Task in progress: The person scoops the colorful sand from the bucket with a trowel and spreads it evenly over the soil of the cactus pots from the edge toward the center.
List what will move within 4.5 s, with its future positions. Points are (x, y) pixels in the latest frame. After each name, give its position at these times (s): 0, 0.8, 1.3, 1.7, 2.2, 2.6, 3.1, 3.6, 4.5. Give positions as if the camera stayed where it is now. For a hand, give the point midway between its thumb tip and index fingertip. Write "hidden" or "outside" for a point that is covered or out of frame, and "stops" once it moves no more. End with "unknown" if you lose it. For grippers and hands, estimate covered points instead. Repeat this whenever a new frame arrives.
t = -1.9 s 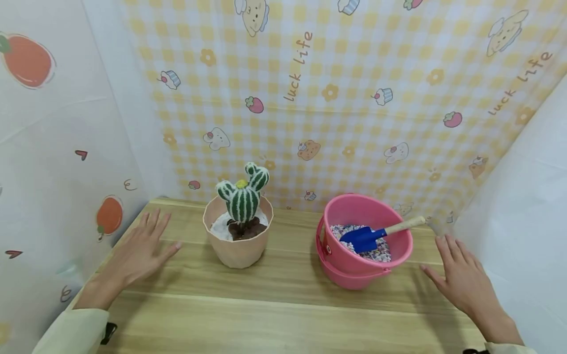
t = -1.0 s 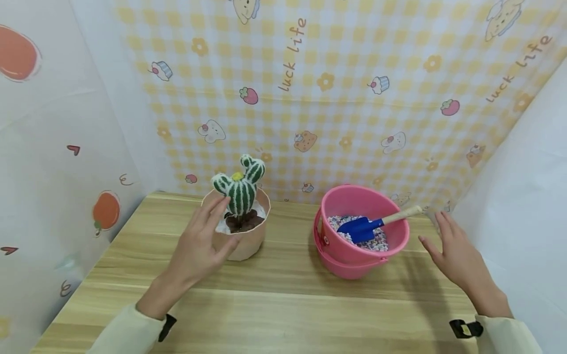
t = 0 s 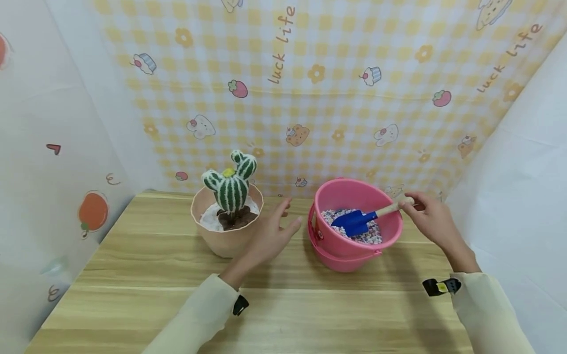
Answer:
blue trowel with wooden handle: (367, 217) (357, 208) (360, 204) (366, 200) (357, 205) (355, 211) (353, 214) (351, 214) (359, 205)
left hand: (295, 206) (321, 202) stops
right hand: (402, 198) (373, 191) (377, 184) (378, 181) (367, 186) (363, 191) (361, 195) (361, 194) (379, 191)

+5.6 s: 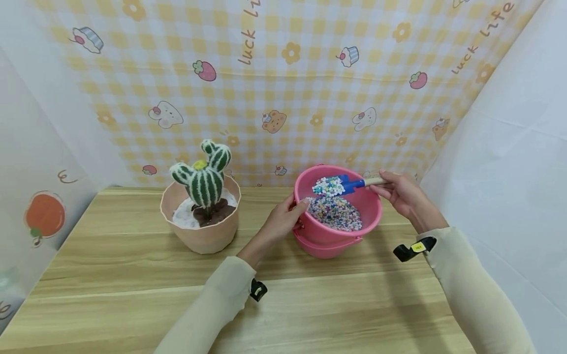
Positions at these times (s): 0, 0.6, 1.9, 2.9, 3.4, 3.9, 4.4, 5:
blue trowel with wooden handle: (351, 185) (351, 182) (326, 176) (297, 176) (283, 180) (273, 184) (265, 188) (258, 191)
left hand: (302, 194) (297, 193) (193, 195) (156, 191) (161, 200) (162, 201) (165, 204) (167, 199)
right hand: (376, 173) (374, 170) (350, 163) (324, 160) (309, 162) (297, 165) (290, 168) (281, 168)

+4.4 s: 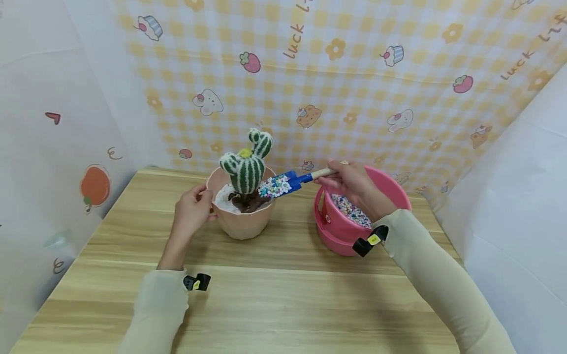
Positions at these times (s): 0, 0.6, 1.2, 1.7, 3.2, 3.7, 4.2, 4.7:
blue trowel with wooden handle: (298, 181) (290, 183) (287, 184) (284, 184) (383, 181) (384, 186) (372, 188) (368, 188)
left hand: (204, 188) (205, 183) (205, 183) (206, 185) (249, 187) (325, 192) (330, 190) (330, 192)
right hand: (324, 163) (314, 163) (312, 161) (307, 158) (410, 163) (405, 163) (392, 168) (384, 171)

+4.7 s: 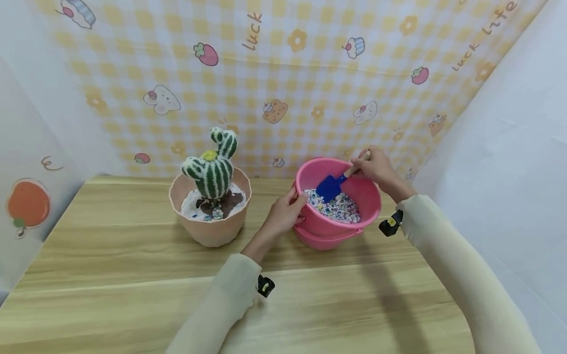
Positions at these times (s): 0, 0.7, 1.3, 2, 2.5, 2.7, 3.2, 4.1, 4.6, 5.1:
blue trowel with wooden handle: (338, 181) (333, 187) (329, 191) (326, 191) (326, 191) (327, 191) (331, 190) (334, 188) (339, 186) (348, 182)
right hand: (352, 164) (344, 172) (337, 177) (335, 172) (336, 173) (339, 172) (346, 171) (351, 170) (358, 169) (371, 168)

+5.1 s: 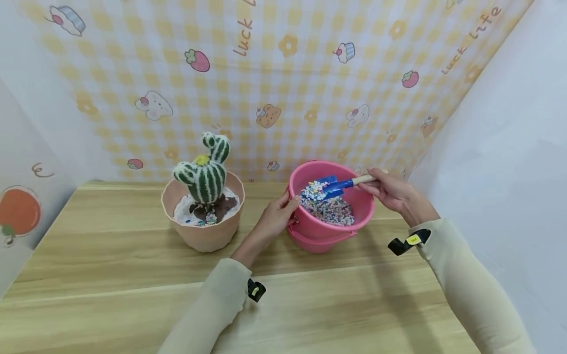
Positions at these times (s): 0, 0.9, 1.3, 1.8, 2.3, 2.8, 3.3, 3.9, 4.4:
blue trowel with wooden handle: (341, 185) (348, 181) (348, 179) (345, 175) (337, 173) (327, 172) (314, 173) (297, 176) (283, 178)
left hand: (292, 191) (293, 190) (286, 191) (247, 198) (145, 194) (153, 192) (161, 192) (162, 194) (165, 196)
right hand: (363, 170) (370, 170) (371, 168) (368, 165) (361, 162) (352, 159) (339, 159) (323, 159) (306, 159)

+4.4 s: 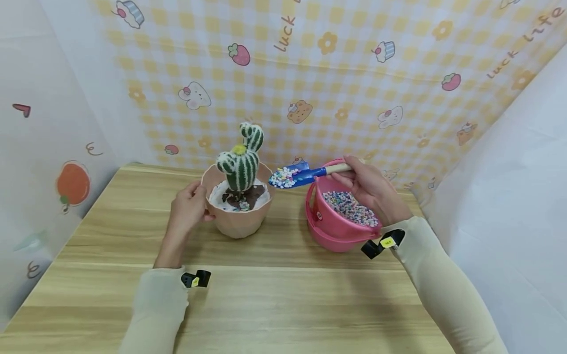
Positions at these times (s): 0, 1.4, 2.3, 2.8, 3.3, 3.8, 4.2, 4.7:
blue trowel with wooden handle: (312, 174) (282, 182) (273, 182) (328, 162) (373, 169) (380, 179) (385, 182) (369, 188)
left hand: (199, 182) (206, 188) (207, 186) (210, 185) (208, 184) (239, 183) (312, 191) (320, 184)
right hand: (337, 157) (304, 161) (292, 157) (359, 142) (401, 153) (401, 161) (404, 162) (379, 172)

